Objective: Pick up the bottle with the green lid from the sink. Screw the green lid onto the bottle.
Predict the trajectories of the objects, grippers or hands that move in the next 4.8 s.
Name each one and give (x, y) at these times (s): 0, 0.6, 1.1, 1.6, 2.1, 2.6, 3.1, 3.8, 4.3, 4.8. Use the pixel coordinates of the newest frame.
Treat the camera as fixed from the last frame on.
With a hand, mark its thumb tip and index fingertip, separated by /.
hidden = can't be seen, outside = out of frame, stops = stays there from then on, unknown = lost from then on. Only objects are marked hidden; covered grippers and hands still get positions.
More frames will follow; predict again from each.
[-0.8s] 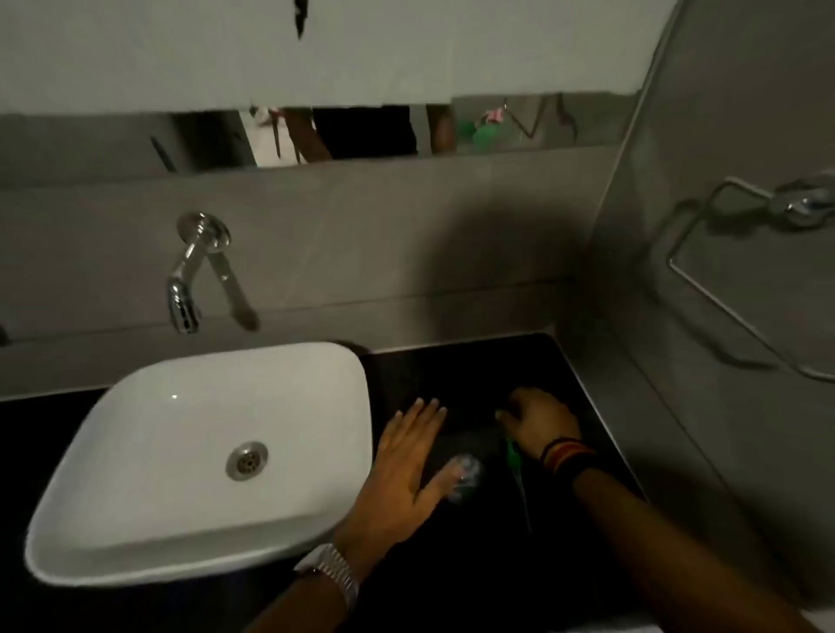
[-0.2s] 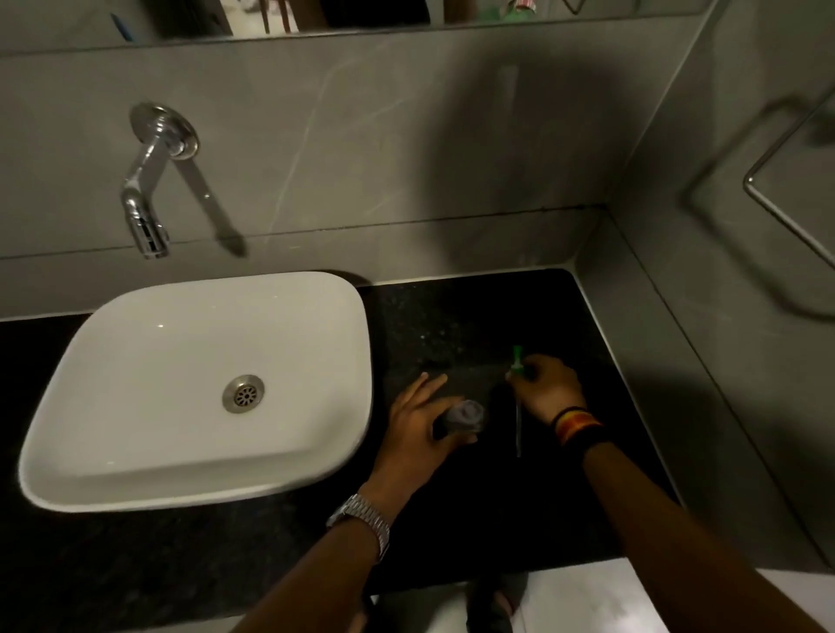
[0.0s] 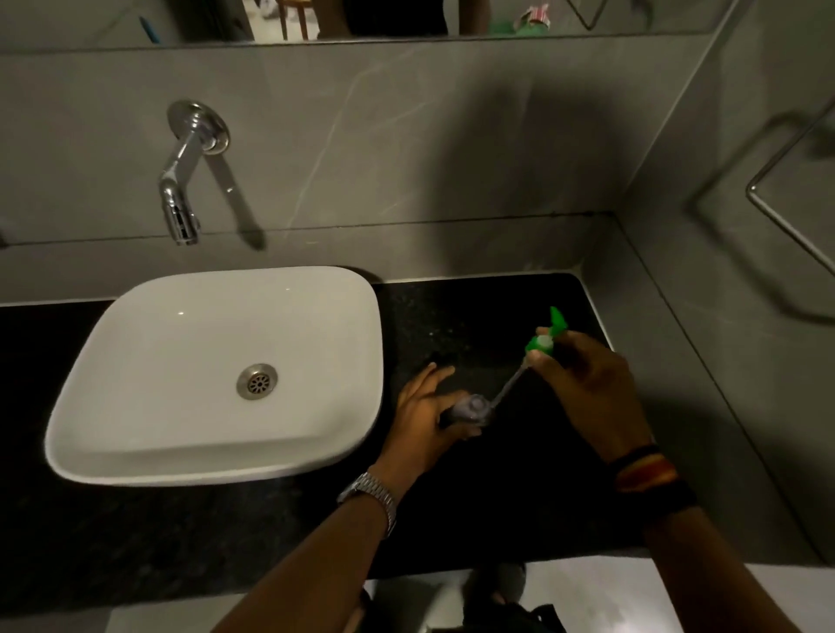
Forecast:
green pump lid with dip tube: (545, 339) (490, 378) (481, 391) (476, 400) (481, 390) (484, 400) (479, 390) (482, 391) (487, 392) (481, 399)
right hand: (531, 356)/(538, 337) (482, 399)/(490, 372) (465, 410)/(486, 394) (461, 415)/(490, 395) (466, 413)/(479, 379) (469, 412)/(477, 394) (463, 415)/(484, 391) (466, 407)/(480, 386) (468, 412)/(474, 395) (483, 406)/(491, 420)

